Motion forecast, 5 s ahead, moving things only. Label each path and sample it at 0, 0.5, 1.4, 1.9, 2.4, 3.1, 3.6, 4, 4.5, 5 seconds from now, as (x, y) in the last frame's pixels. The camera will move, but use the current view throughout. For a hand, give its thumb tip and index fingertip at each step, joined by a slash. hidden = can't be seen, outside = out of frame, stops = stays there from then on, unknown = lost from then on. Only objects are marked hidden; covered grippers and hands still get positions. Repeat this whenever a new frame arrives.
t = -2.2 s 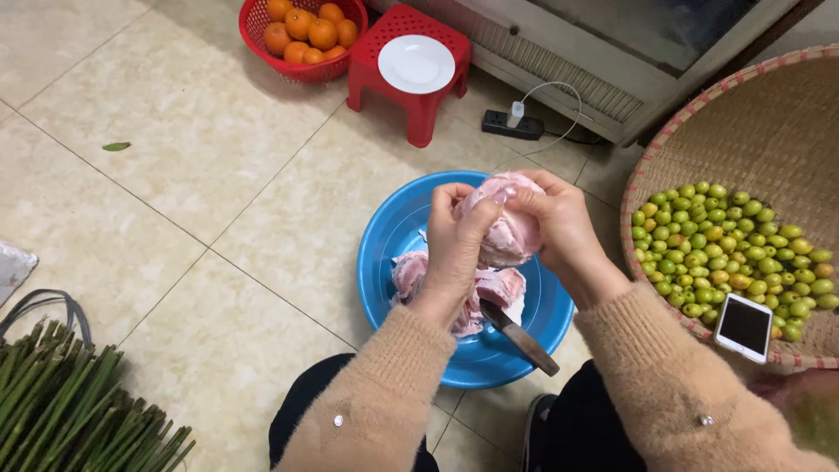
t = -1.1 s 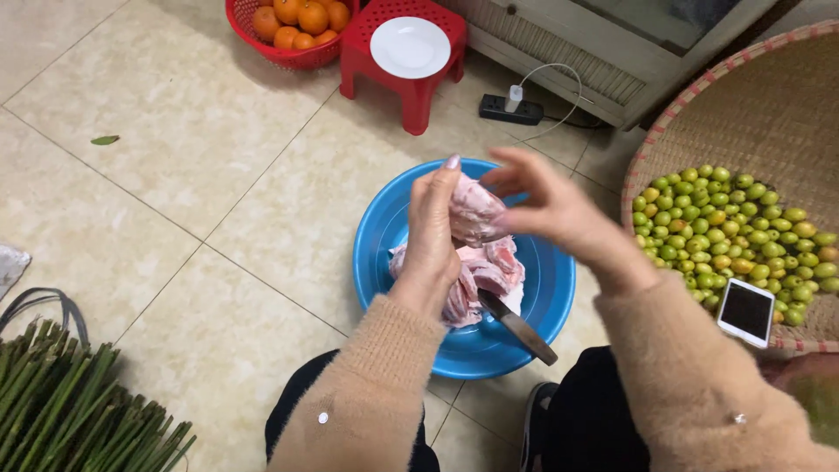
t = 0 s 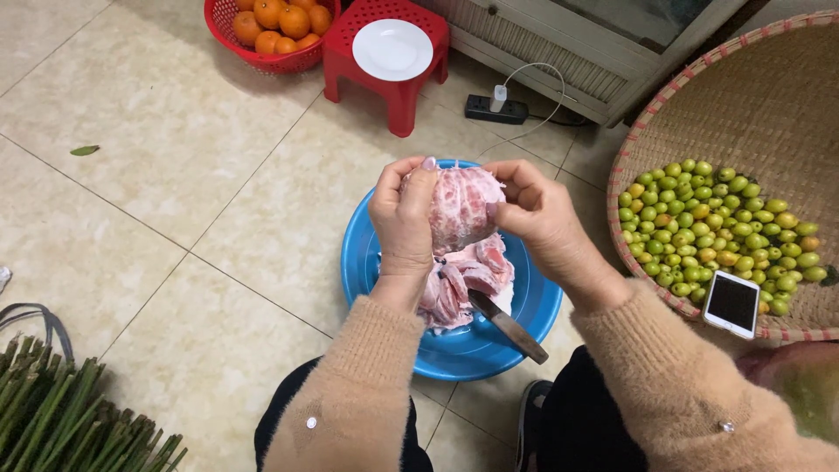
peeled pink pomelo: (459, 207) (453, 208) (452, 212) (462, 222) (471, 234) (461, 215) (461, 224) (474, 215) (427, 204) (438, 200)
pink pomelo segment: hidden hidden hidden hidden hidden hidden (498, 210) (501, 178) (497, 245) hidden
left hand: (433, 165)/(430, 161) (418, 165)/(418, 158) (425, 168)/(422, 169) (453, 180)/(447, 176) (466, 196)/(460, 183) (435, 174)/(437, 175) (435, 179)/(439, 182) (445, 186)/(448, 169) (388, 161)/(402, 167) (404, 159)/(413, 169)
right hand: (486, 210)/(478, 165) (478, 242)/(470, 164) (485, 240)/(474, 153) (495, 232)/(483, 183) (498, 214)/(500, 207) (483, 181)/(473, 165) (502, 154)/(480, 161) (493, 185)/(493, 183) (476, 230)/(479, 217) (506, 175)/(493, 178)

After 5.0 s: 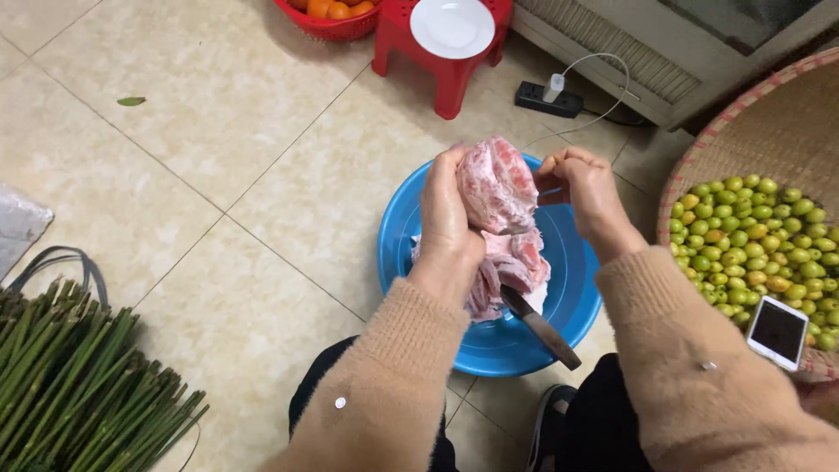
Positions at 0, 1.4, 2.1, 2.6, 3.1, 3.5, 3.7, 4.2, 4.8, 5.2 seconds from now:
peeled pink pomelo: (496, 185) (522, 199) (508, 203) (530, 204) (538, 213) (529, 201) (530, 197) (531, 210) (521, 211) (494, 209)
pink pomelo segment: hidden hidden hidden hidden hidden hidden hidden hidden (556, 190) (580, 187)
left hand: (467, 139)/(473, 150) (504, 155)/(498, 149) (494, 153)/(487, 164) (528, 165)/(513, 163) (543, 178)/(527, 171) (513, 158)/(510, 158) (506, 152)/(504, 162) (516, 166)/(514, 175) (503, 160)/(508, 163) (483, 154)/(504, 163)
right hand: (558, 167)/(543, 169) (534, 238)/(537, 168) (538, 249)/(527, 154) (545, 232)/(544, 170) (567, 211)/(565, 190) (566, 175)/(557, 148) (528, 186)/(542, 149) (550, 178)/(539, 162) (555, 161)/(547, 144) (567, 159)/(570, 156)

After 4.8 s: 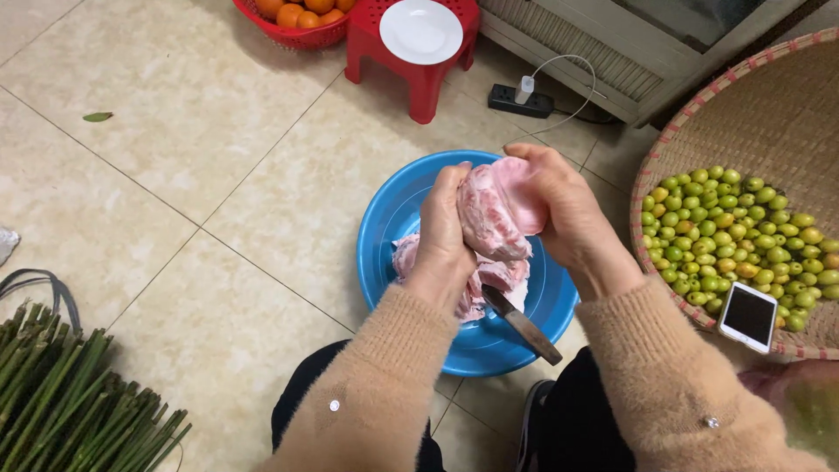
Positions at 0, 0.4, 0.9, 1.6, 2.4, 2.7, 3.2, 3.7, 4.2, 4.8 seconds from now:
peeled pink pomelo: (490, 214) (462, 212) (450, 175) (481, 186) (494, 197) (481, 196) (470, 198) (459, 198) (490, 209) (505, 226)
pink pomelo segment: (523, 191) (548, 187) (506, 248) hidden hidden hidden hidden hidden hidden hidden
left hand: (470, 163)/(476, 166) (448, 159)/(469, 167) (407, 143)/(427, 149) (451, 142)/(460, 146) (497, 162)/(488, 152) (463, 155)/(463, 152) (443, 153)/(442, 163) (425, 153)/(436, 159) (492, 174)/(488, 175) (514, 192)/(511, 188)
right hand: (520, 163)/(513, 146) (534, 160)/(537, 157) (500, 240)/(507, 224) (534, 174)/(522, 171) (513, 206)/(512, 158) (496, 231)/(493, 154) (488, 246)/(485, 154) (479, 254)/(484, 155) (507, 230)/(496, 166) (517, 187)/(516, 187)

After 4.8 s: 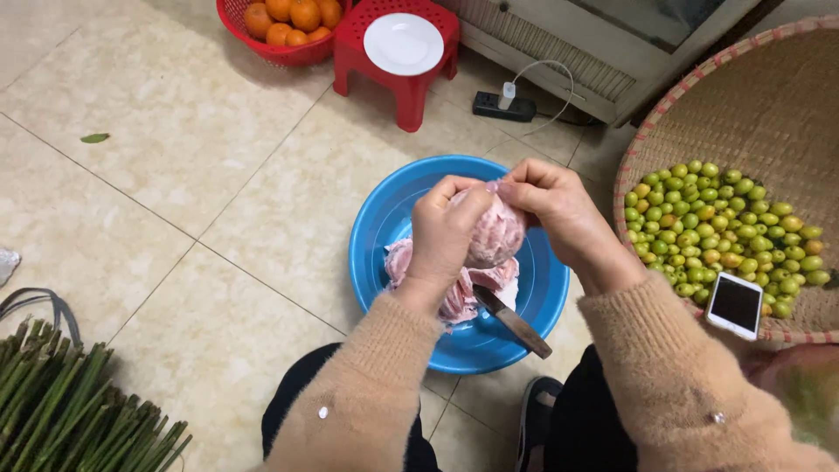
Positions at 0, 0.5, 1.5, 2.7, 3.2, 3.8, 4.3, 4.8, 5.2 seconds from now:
peeled pink pomelo: (490, 228) (467, 210) (448, 207) (458, 195) (490, 193) (481, 193) (465, 200) (489, 198) (498, 207)
left hand: (496, 195)/(493, 191) (442, 167)/(445, 181) (408, 161)/(439, 173) (439, 162)/(449, 159) (486, 180)/(475, 156) (469, 170)/(466, 148) (432, 164)/(444, 156) (478, 173)/(475, 162) (503, 191)/(502, 173)
right hand: (501, 190)/(500, 191) (467, 193)/(471, 161) (525, 157)/(500, 176) (518, 156)/(495, 170) (490, 198)/(494, 171) (484, 230)/(483, 166) (474, 248)/(479, 156) (495, 222)/(489, 162) (501, 214)/(500, 180)

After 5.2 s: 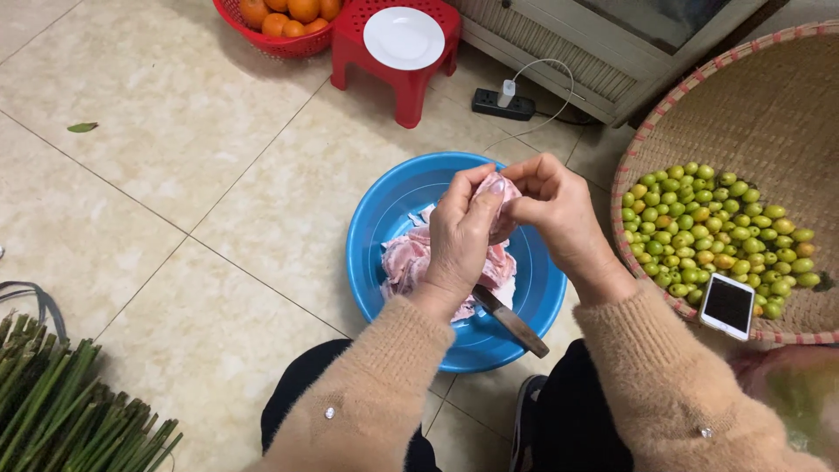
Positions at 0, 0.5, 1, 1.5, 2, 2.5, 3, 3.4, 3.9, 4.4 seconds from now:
peeled pink pomelo: (497, 203) (478, 199) (491, 196) (492, 199) (498, 209) (507, 206) (494, 206) (497, 200) (449, 182) (462, 188)
pink pomelo segment: hidden hidden hidden hidden hidden hidden (526, 183) (540, 181) (473, 230) (490, 235)
left hand: (503, 188)/(502, 169) (448, 163)/(455, 159) (500, 207)/(478, 155) (502, 215)/(489, 168) (488, 214)/(483, 166) (472, 210)/(476, 167) (510, 195)/(480, 171) (506, 193)/(481, 163) (430, 163)/(419, 152) (435, 151)/(434, 151)
right hand: (501, 211)/(499, 175) (480, 225)/(487, 156) (502, 227)/(495, 151) (508, 228)/(506, 145) (522, 217)/(534, 122) (550, 191)/(533, 141) (501, 190)/(515, 147) (538, 156)/(530, 153) (484, 234)/(484, 210) (527, 161)/(506, 180)

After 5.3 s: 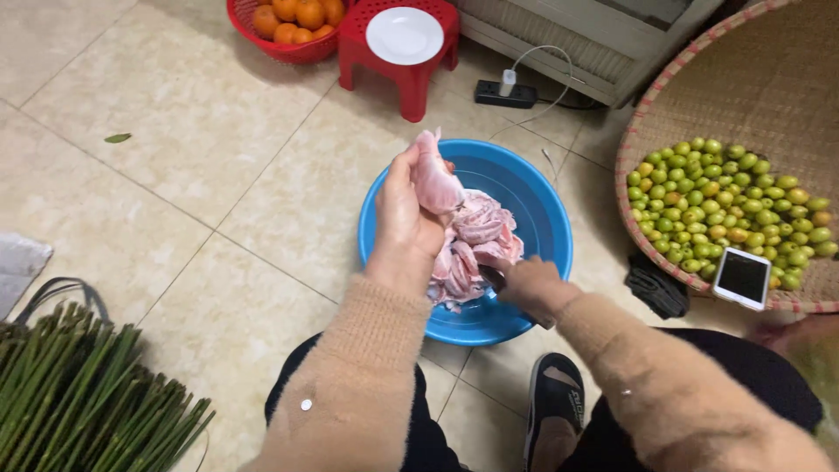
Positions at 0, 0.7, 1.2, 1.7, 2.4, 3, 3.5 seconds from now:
peeled pink pomelo: (435, 177) (431, 174) (453, 178) (456, 180) (451, 175) (465, 185) (486, 195)
knife with wooden handle: (513, 291) (524, 278) (567, 228) (580, 233) (507, 266) (512, 260) (510, 253)
left hand: (409, 142)/(418, 153) (415, 144)/(419, 147) (431, 141)/(443, 153) (434, 147)/(449, 146) (429, 141)/(447, 142) (446, 153)/(460, 160) (469, 170)/(479, 171)
right hand: (493, 299)/(494, 270) (523, 281)/(528, 269) (572, 280)/(585, 225) (579, 261)/(572, 213) (523, 308)/(521, 251) (518, 297)/(523, 239) (516, 289)/(524, 230)

